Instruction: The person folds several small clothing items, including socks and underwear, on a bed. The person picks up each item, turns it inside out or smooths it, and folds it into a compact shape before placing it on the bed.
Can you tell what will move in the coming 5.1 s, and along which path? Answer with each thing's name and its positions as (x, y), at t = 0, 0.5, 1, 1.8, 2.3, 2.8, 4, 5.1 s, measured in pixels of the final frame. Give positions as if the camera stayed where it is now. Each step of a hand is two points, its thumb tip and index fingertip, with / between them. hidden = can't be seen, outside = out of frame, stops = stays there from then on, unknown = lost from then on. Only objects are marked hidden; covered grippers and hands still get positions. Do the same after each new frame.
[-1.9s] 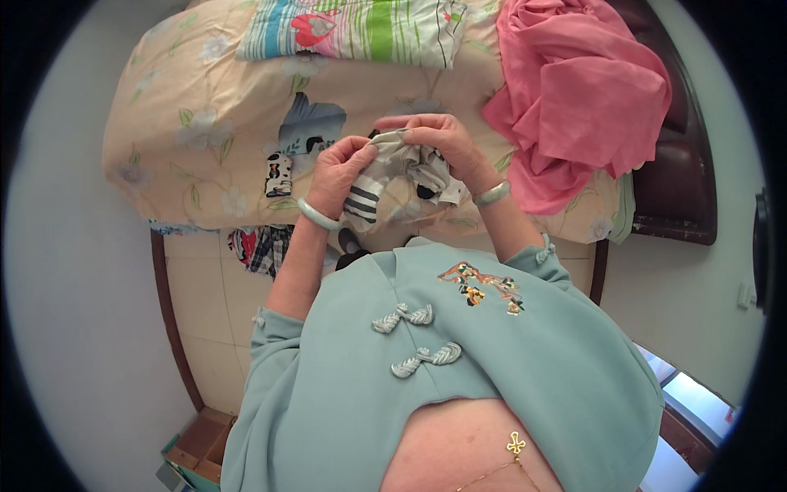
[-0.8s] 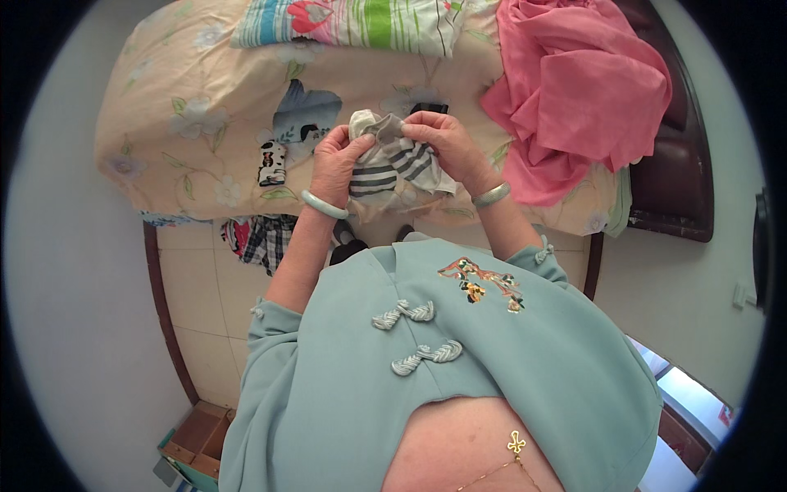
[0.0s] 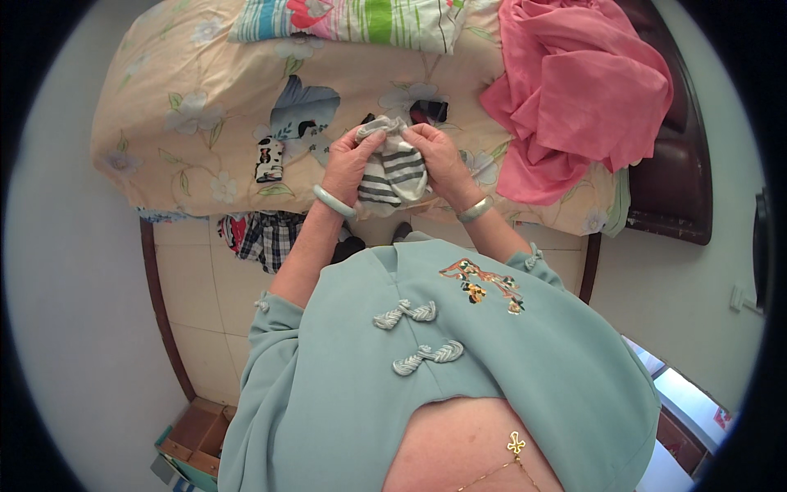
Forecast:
white and gray striped sock pair: (391, 162) (392, 183) (390, 182) (390, 166) (394, 166) (391, 170) (365, 156) (380, 172)
left hand: (378, 132)/(386, 131) (394, 149)/(396, 139) (391, 154)/(392, 136) (356, 132)/(362, 127) (376, 136)/(386, 131) (375, 137)/(385, 133) (339, 142)/(352, 135) (380, 176)/(383, 159)
right hand: (411, 130)/(404, 132) (399, 147)/(400, 140) (408, 136)/(401, 137) (405, 125)/(399, 133) (392, 117)/(390, 120) (383, 120)/(382, 121) (380, 149)/(380, 146) (387, 142)/(386, 140)

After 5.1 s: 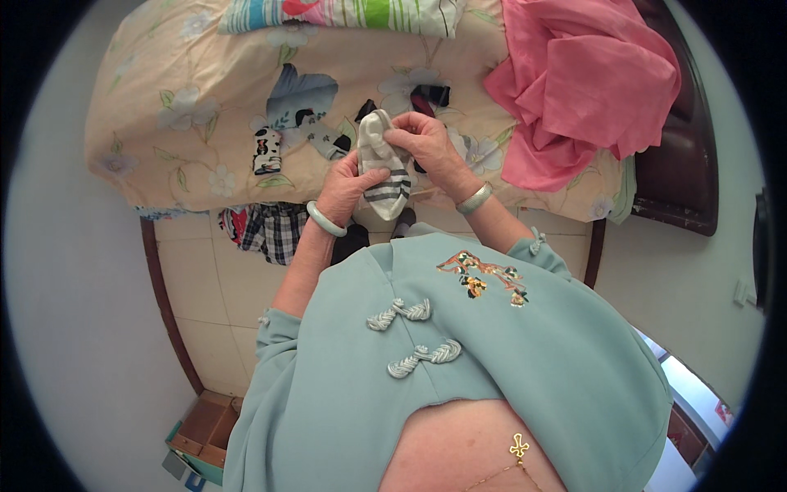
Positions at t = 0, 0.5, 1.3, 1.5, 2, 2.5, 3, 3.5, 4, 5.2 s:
white and gray striped sock pair: (382, 164) (363, 165) (376, 159) (374, 160) (374, 157) (354, 152) (358, 168) (360, 173) (353, 172) (337, 118)
left hand: (383, 168)/(386, 150) (350, 149)/(364, 147) (375, 161)/(374, 145) (381, 164)/(380, 154) (356, 152)/(362, 137) (339, 148)/(346, 140) (343, 159)/(345, 157) (354, 171)/(348, 162) (340, 175)/(336, 172) (325, 137)/(317, 135)
right hand: (389, 133)/(388, 130) (385, 180)/(380, 169) (392, 157)/(393, 146) (388, 151)/(392, 153) (378, 169)/(374, 178) (368, 168)/(374, 157) (372, 164)/(377, 159) (375, 177)/(380, 169) (368, 170)/(374, 169) (383, 143)/(388, 136)

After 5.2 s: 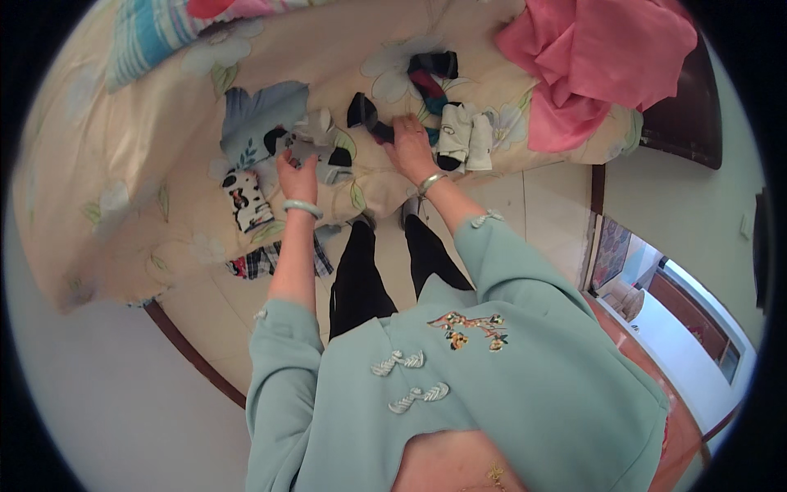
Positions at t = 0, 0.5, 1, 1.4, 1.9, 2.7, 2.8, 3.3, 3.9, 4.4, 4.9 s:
black, red and teal sock: (379, 128) (373, 164) (363, 189) (444, 197) (450, 212) (493, 222) (485, 217) (466, 205) (469, 190) (528, 220) (528, 232)
black, red and teal sock: (427, 77) (427, 77) (427, 77) (427, 77) (427, 77) (427, 77) (427, 77) (427, 77) (427, 77) (427, 77) (402, 81)
left hand: (310, 154)/(297, 152) (348, 136)/(344, 122) (259, 160)/(257, 149) (338, 223)/(330, 204) (268, 249)/(283, 229) (391, 246)/(391, 239) (371, 241)/(375, 237) (356, 241)/(360, 241) (381, 225)/(377, 225) (406, 97)/(388, 78) (393, 76)/(401, 75)
right hand: (387, 141)/(389, 129) (377, 176)/(373, 171) (426, 186)/(421, 180) (514, 136)/(500, 125) (559, 123)/(539, 125) (566, 128)/(552, 130) (566, 127)/(553, 129) (533, 128)/(519, 130) (518, 124)/(508, 126) (515, 210)/(503, 216) (517, 205)/(506, 204)

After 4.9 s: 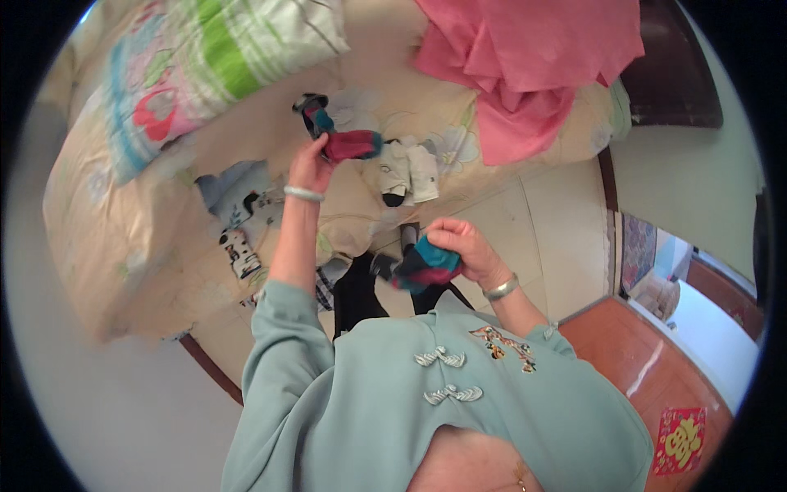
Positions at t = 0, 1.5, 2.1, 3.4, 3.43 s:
black, red and teal sock: (421, 264) (383, 303) (405, 270) (405, 284) (408, 284)
black, red and teal sock: (334, 135) (274, 336) (295, 351) (284, 341) (284, 341)
left hand: (322, 136)/(331, 131) (212, 266)/(213, 253) (221, 295)/(226, 278) (278, 301)/(239, 264) (273, 302)/(235, 265)
right hand: (432, 235)/(424, 235) (299, 274)/(293, 258) (338, 239)/(331, 225) (326, 261)/(325, 248) (330, 256)/(329, 244)

